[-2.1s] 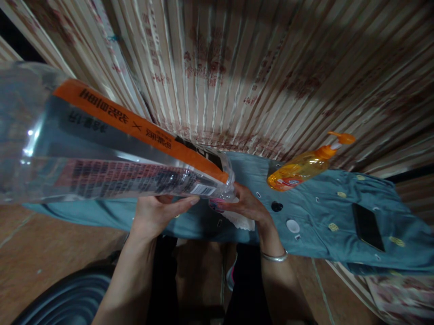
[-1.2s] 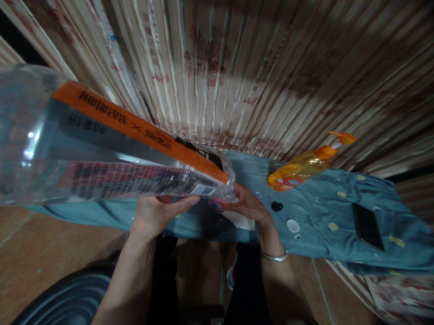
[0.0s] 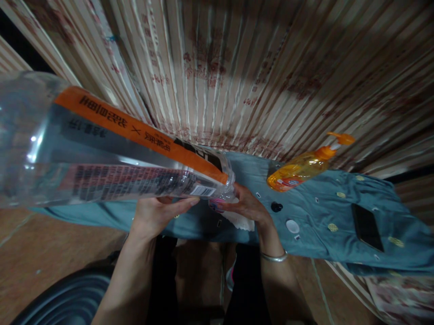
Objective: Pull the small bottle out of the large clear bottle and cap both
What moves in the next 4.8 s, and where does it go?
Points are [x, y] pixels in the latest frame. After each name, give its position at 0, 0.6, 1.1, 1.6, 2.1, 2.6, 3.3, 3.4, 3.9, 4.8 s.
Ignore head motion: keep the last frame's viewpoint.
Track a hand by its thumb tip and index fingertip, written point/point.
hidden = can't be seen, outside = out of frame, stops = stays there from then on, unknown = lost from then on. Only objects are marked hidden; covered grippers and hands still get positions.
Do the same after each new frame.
right hand: [216, 207]/[216, 188] [216, 206]/[216, 188] [216, 206]/[216, 187] [216, 206]/[216, 186] [216, 206]/[216, 186] [216, 206]/[216, 186] [216, 207]/[216, 184] [216, 208]/[216, 182] [223, 203]/[220, 179] [223, 203]/[220, 180]

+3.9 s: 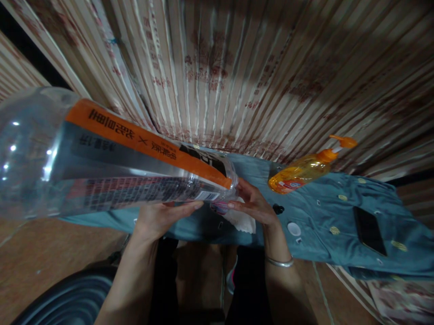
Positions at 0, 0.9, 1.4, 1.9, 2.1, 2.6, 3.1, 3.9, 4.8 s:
right hand: [225, 207]/[222, 182] [226, 206]/[222, 182] [222, 211]/[219, 182] [220, 211]/[218, 184] [220, 211]/[218, 187] stops

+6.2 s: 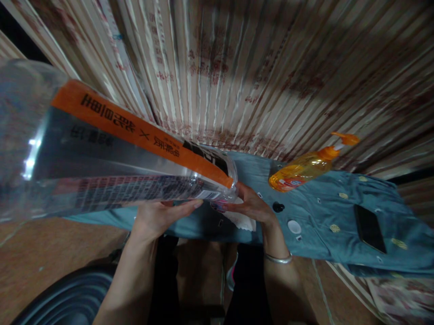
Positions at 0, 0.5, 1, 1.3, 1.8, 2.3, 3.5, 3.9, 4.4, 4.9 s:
large clear bottle with orange label: [123, 156] [123, 153] [119, 147] [124, 145] [123, 149] [121, 147] [112, 137] [112, 134] [114, 131] [115, 130]
left hand: [199, 201]/[189, 199] [200, 203]/[189, 199] [201, 201]/[189, 198] [199, 202]/[190, 195] [207, 202]/[190, 196] [207, 201]/[187, 188] [203, 201]/[187, 180] [206, 201]/[188, 184] stops

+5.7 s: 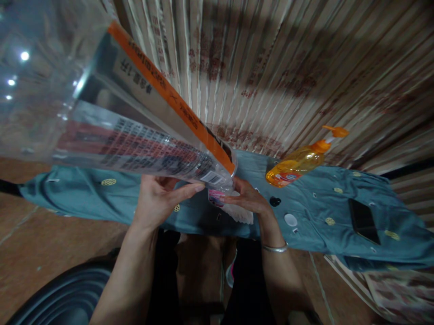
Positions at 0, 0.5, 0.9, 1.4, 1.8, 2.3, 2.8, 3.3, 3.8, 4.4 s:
large clear bottle with orange label: [123, 115] [125, 111] [126, 110] [128, 109] [131, 108] [132, 109] [116, 125] [119, 139] [112, 139] [138, 141]
left hand: [210, 190]/[187, 171] [211, 187]/[186, 171] [212, 187]/[187, 177] [210, 187]/[186, 173] [210, 187]/[187, 172] [210, 186]/[188, 171] [201, 185]/[184, 170] [201, 185]/[187, 178] [194, 183]/[185, 175] [190, 172]/[181, 169]

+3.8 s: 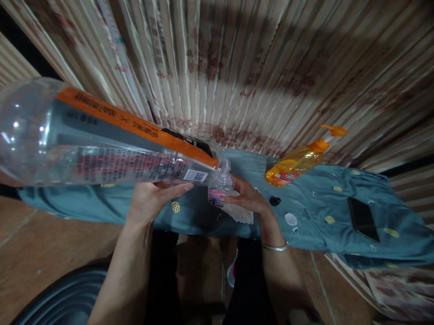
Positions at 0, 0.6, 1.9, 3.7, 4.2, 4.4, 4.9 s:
large clear bottle with orange label: [108, 143] [135, 144] [182, 164] [172, 166] stops
small black cap: [275, 200] [275, 200] [275, 200] [272, 203] [223, 175] [218, 177] [216, 178]
left hand: [193, 184]/[183, 176] [188, 173]/[179, 170] [168, 169]/[196, 167] unknown
right hand: [218, 199]/[215, 179] [218, 200]/[215, 180] [217, 199]/[215, 180] [274, 206]/[268, 197] [231, 177]/[222, 173] [230, 178]/[222, 179] [224, 178]/[224, 178]

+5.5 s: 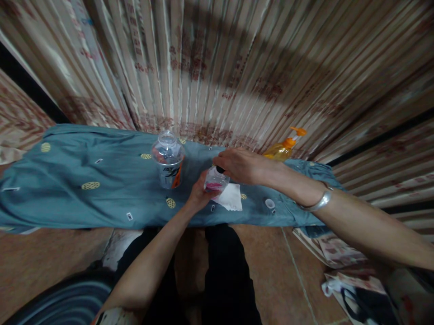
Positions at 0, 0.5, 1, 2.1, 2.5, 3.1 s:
right hand: [224, 170]/[219, 171] [222, 172]/[223, 171] [219, 172]/[222, 167] [221, 174]/[218, 169] [218, 175]/[219, 167] [221, 171]/[222, 162]

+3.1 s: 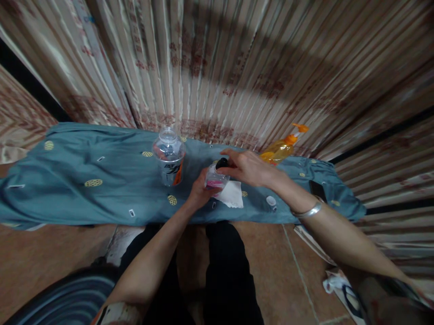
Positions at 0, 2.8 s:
small clear bottle with pink label: [217, 177] [232, 182]
small black cap: [222, 164] [242, 166]
white paper tissue: [231, 194] [237, 162]
left hand: [222, 188]/[214, 170] [240, 194]/[232, 171]
right hand: [222, 168]/[222, 159] [235, 164]/[232, 164]

